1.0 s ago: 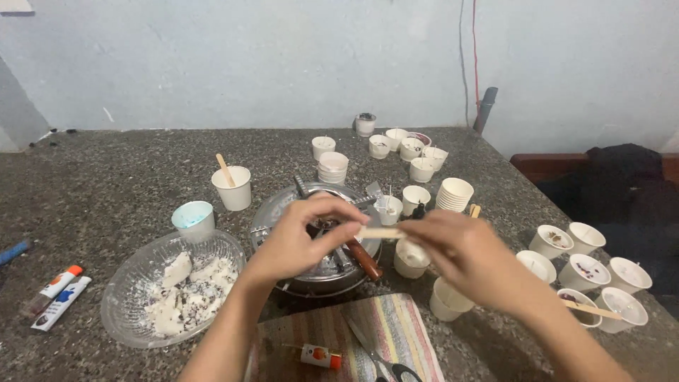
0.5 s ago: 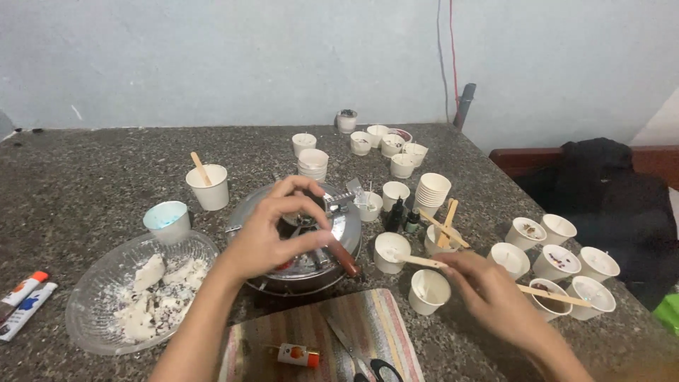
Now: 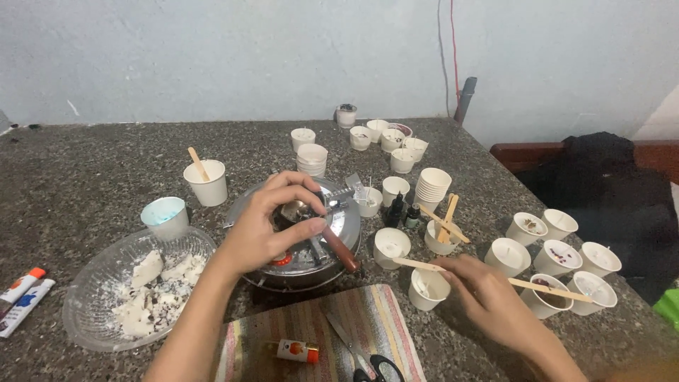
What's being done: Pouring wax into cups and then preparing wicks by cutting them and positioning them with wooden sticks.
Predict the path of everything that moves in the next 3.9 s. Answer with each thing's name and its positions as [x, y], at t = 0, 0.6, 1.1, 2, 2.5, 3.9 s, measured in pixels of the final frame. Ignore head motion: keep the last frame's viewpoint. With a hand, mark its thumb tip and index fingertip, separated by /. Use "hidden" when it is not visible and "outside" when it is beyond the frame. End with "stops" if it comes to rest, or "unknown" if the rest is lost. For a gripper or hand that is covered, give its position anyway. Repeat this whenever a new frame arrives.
left hand: [324, 226]/[324, 214] [323, 224]/[325, 212] [317, 216]/[314, 170] [316, 216]/[309, 164] stops
right hand: [445, 276]/[430, 265] [444, 278]/[427, 265] [441, 284]/[429, 262] [430, 277]/[427, 260] [427, 286]/[425, 264] [423, 302]/[425, 272]

